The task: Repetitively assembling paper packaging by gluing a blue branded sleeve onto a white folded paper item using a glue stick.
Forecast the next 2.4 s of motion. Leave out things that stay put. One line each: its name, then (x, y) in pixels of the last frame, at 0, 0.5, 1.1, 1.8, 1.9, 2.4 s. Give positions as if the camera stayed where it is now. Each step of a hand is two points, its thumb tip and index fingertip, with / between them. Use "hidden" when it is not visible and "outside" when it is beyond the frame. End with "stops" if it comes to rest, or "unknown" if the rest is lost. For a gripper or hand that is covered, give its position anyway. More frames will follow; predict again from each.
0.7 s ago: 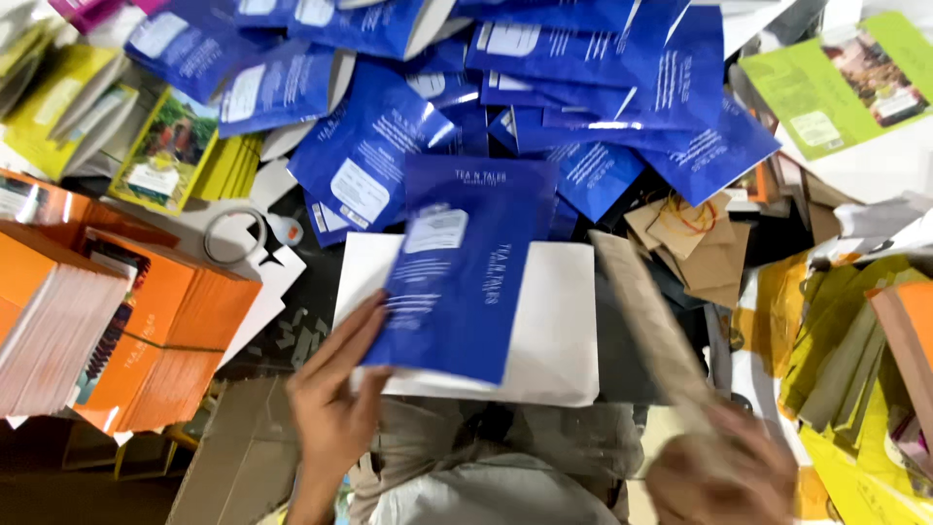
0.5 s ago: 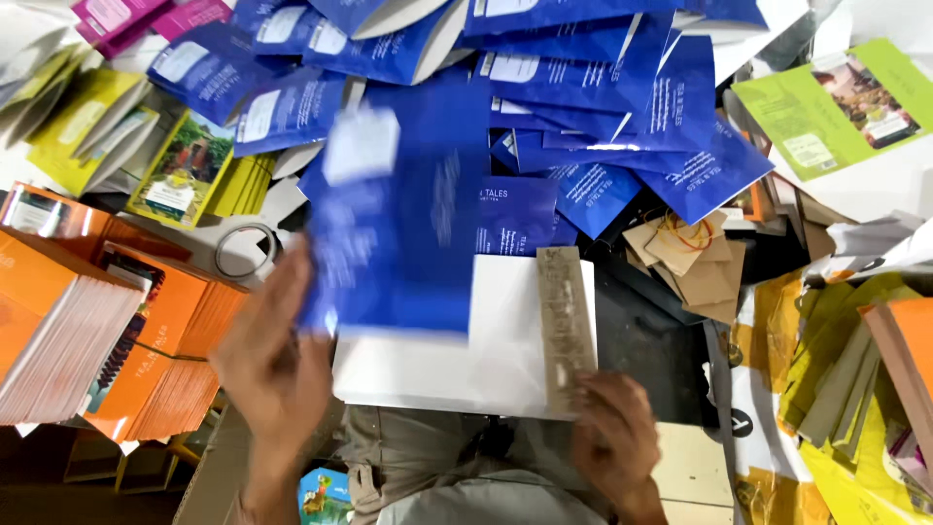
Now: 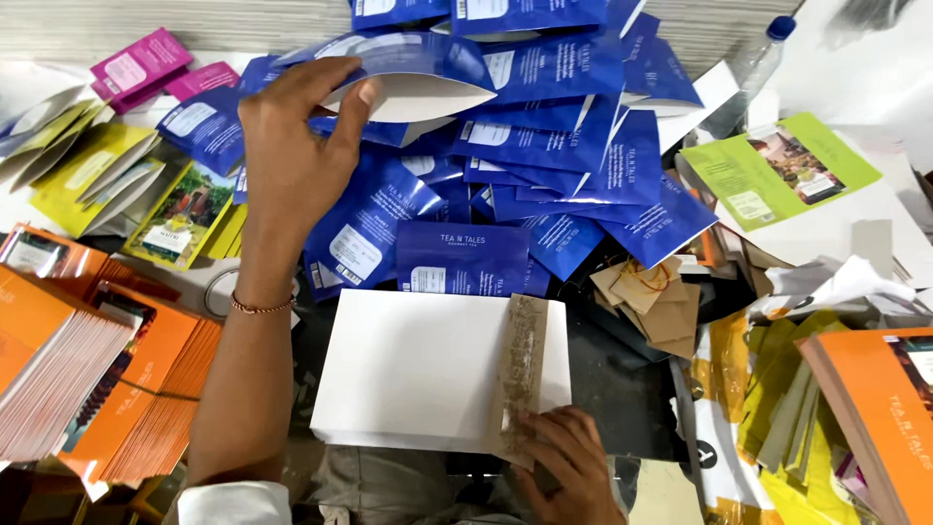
blue branded paper sleeve: (404, 76) (448, 58) (432, 67) (422, 127) stops
brown cardboard strip: (522, 378) (524, 379) (512, 378) (486, 375) (487, 372) (484, 366)
left hand: (373, 84)/(362, 65) (404, 61)/(405, 39) (346, 72)/(357, 38) (410, 296)/(417, 250) (457, 367)/(462, 323) (477, 393)/(488, 351)
right hand: (512, 459)/(517, 438) (511, 457)/(518, 435) (494, 464)/(507, 442) (479, 467)/(494, 461) (500, 463)/(514, 445) (540, 421)/(583, 371)

